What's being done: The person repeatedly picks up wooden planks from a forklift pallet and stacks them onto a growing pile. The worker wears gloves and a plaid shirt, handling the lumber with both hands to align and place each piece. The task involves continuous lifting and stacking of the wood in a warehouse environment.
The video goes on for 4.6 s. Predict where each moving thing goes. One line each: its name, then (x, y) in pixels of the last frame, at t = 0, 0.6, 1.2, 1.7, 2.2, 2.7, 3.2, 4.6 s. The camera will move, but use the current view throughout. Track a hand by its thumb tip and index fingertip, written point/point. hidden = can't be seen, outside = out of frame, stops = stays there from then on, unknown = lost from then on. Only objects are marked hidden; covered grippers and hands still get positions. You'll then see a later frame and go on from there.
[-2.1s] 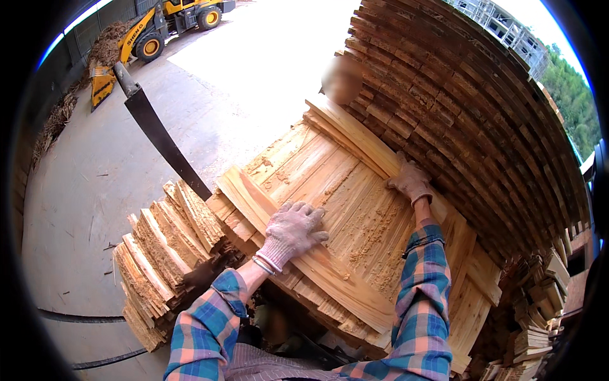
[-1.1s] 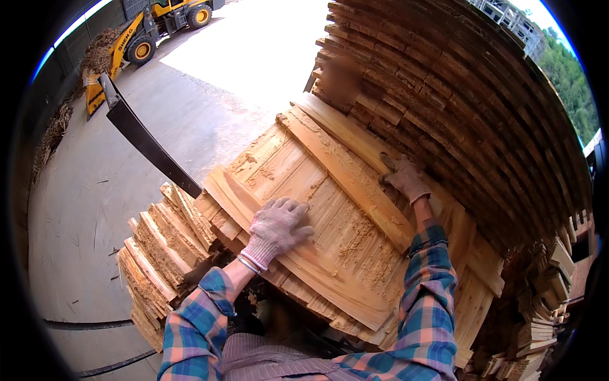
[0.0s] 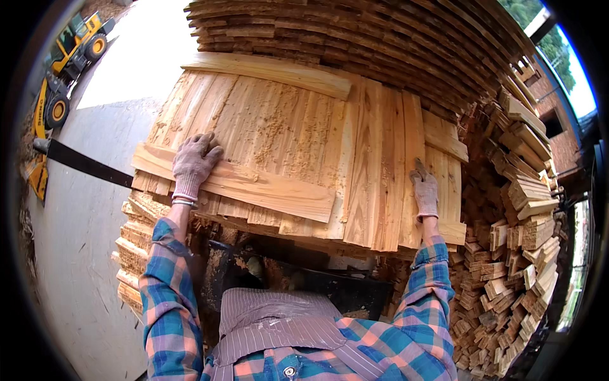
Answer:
bundle of sawdust-covered planks: (152, 209) (152, 209) (152, 209) (166, 211) (159, 218) (163, 238) (224, 287) (229, 154)
sawdusty orange-brown plank: (413, 170) hidden hidden hidden hidden hidden hidden (428, 180)
left hand: (223, 147)/(214, 134) (231, 145)/(219, 131) (173, 247)/(167, 244) (181, 219)/(177, 228) (171, 242)/(166, 242) (179, 265)/(178, 266) (231, 299)/(240, 301) (232, 185)/(202, 148)
right hand: (417, 177)/(420, 166) (351, 178)/(352, 162) (192, 218)/(199, 208) (195, 199)/(197, 200) (194, 229)/(197, 234) (204, 254)/(209, 257) (252, 281)/(258, 292) (273, 144)/(274, 119)

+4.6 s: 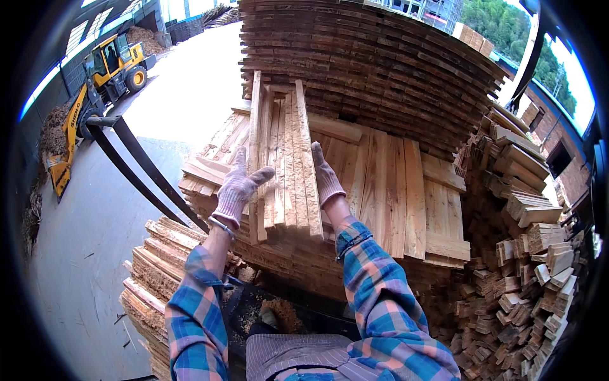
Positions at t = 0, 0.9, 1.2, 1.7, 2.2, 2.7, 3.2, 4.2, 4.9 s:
bundle of sawdust-covered planks: (284, 157) (400, 195) (455, 219) (446, 214) (448, 213) (441, 213) (445, 215) stops
brown wooden plank: hidden (312, 167) (312, 167) (312, 167) (312, 167) (312, 167) (313, 157) (428, 165) (429, 159)
rough tan plank: hidden hidden hidden hidden hidden hidden hidden (291, 160) (307, 170)
left hand: (282, 179)/(260, 158) (283, 194)/(276, 158) (387, 208)/(378, 182) (394, 219)/(385, 195) (390, 219)/(381, 196) (395, 220)/(385, 197) (351, 174)/(343, 155) (276, 166)/(268, 149) (287, 167)/(275, 148)
right hand: (311, 166)/(312, 152) (412, 201)/(411, 187) (456, 220)/(455, 217) (449, 208)/(448, 205) (450, 212)/(458, 207) (462, 219)/(468, 211) (374, 165)/(383, 157) (434, 175)/(421, 154) (295, 147)/(322, 139)

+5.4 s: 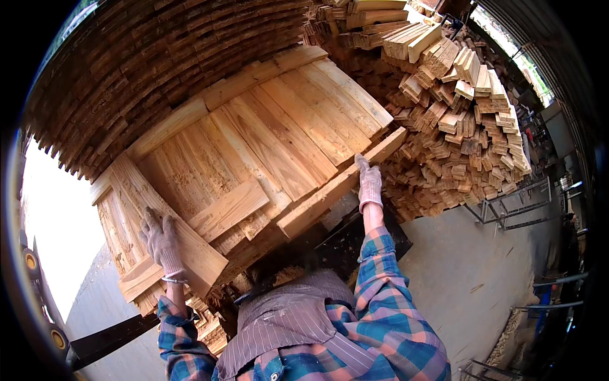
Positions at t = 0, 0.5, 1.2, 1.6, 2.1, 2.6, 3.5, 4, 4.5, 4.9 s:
rough tan plank: (344, 181) (358, 139) (323, 148) (333, 138) stops
sawdust-flecked plank: (171, 221) (164, 221) (159, 218) (153, 222) (122, 250) (115, 241) (120, 225) hidden hidden hidden
sawdust-flecked plank: hidden (145, 230) (152, 228) (171, 224) (139, 234) (141, 230) (111, 237) hidden hidden hidden
left hand: (166, 221)/(145, 211) (166, 221)/(145, 213) (171, 216)/(149, 211) (156, 217)/(139, 218) (117, 227)/(113, 226) (114, 221)/(110, 222) (114, 252)/(105, 254) (262, 353)/(267, 359) (243, 352)/(246, 352) (241, 346)/(241, 346)
right hand: (364, 156)/(356, 163) (356, 160)/(359, 115) (291, 163)/(266, 137) (174, 204)/(167, 190) (149, 225)/(137, 209) (141, 216)/(134, 199) (136, 205)/(137, 196) (229, 336)/(216, 327) (235, 340)/(224, 336) (232, 345)/(215, 335)

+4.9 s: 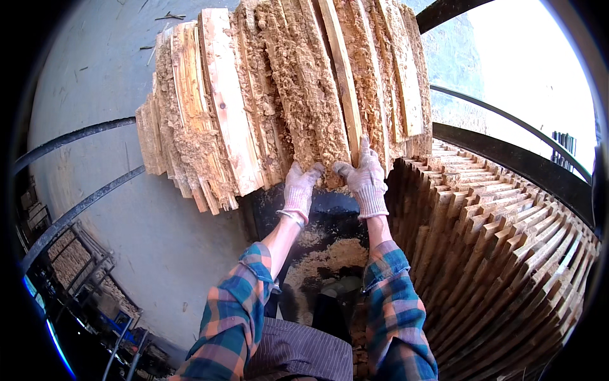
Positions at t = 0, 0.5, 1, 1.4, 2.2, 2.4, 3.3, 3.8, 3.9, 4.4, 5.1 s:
bundle of sawdust-caked planks: (322, 90) (328, 152) (372, 307) (356, 314) (370, 368) outside (514, 334) (504, 360) (502, 361) (511, 344) (508, 338)
left hand: (314, 168)/(310, 158) (306, 206)/(308, 194) (333, 317)/(327, 303) (328, 306)/(328, 302) (337, 360)/(328, 342) outside/(348, 367) (539, 339)/(557, 323) outside/(494, 369) outside/(491, 374) unknown
right hand: (334, 165)/(367, 139) (366, 192)/(366, 181) (392, 323)/(372, 290) (365, 303)/(351, 298) (373, 343)/(353, 336) outside/(405, 358) (493, 353)/(500, 348) (483, 375)/(486, 370) (480, 376)/(483, 372) (492, 371)/(494, 367) (488, 370)/(489, 364)

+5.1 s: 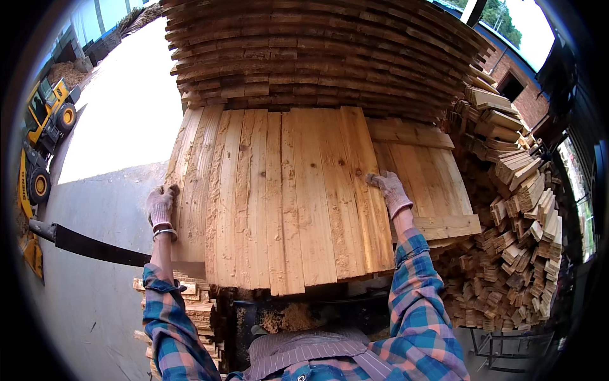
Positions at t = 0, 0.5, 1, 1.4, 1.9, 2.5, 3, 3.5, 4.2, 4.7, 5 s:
bundle of sawdust-caked planks: (295, 195) (304, 196) (311, 192) (298, 181) stops
clean pale plank: hidden hidden (525, 173) (525, 173) (525, 173) (529, 173) (531, 175) (519, 205) (352, 304) (307, 280) (250, 244)
left hand: (173, 188)/(166, 191) (173, 184)/(167, 188) (161, 181)/(162, 185) (170, 167)/(162, 161) (446, 188)/(443, 160) (502, 176)/(513, 163) (503, 178)/(513, 162) (486, 233)/(480, 224) (299, 315)/(304, 301) (257, 291)/(269, 283) (276, 309)/(268, 290)
right hand: (368, 175)/(368, 171) (362, 185)/(382, 159) (369, 179)/(376, 165) (384, 226)/(394, 206) (411, 314)/(413, 303) (419, 331)/(419, 328) (428, 324)/(427, 320) (477, 272)/(472, 256) (364, 302)/(350, 294) (334, 285)/(309, 277) (273, 255)/(255, 229)

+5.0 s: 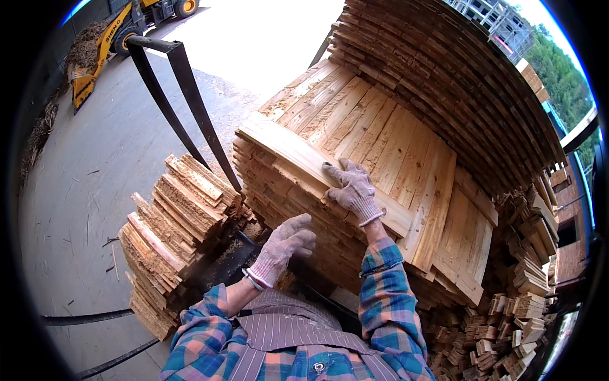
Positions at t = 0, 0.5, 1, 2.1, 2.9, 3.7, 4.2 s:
light tan plank: hidden (521, 66) (524, 63) (365, 125) (367, 106) (374, 98) (374, 98)
left hand: (303, 232)/(305, 217) (351, 123)/(340, 104) (372, 145)/(363, 123) (363, 130)/(355, 119) (340, 101)/(332, 100) (346, 101)/(333, 101) (216, 281)/(209, 283)
right hand: (328, 194)/(329, 165) (324, 187)/(325, 164) (496, 31)/(504, 32) (415, 181)/(416, 157) (376, 124)/(376, 107) (364, 220)/(358, 185) (305, 243)/(301, 213)

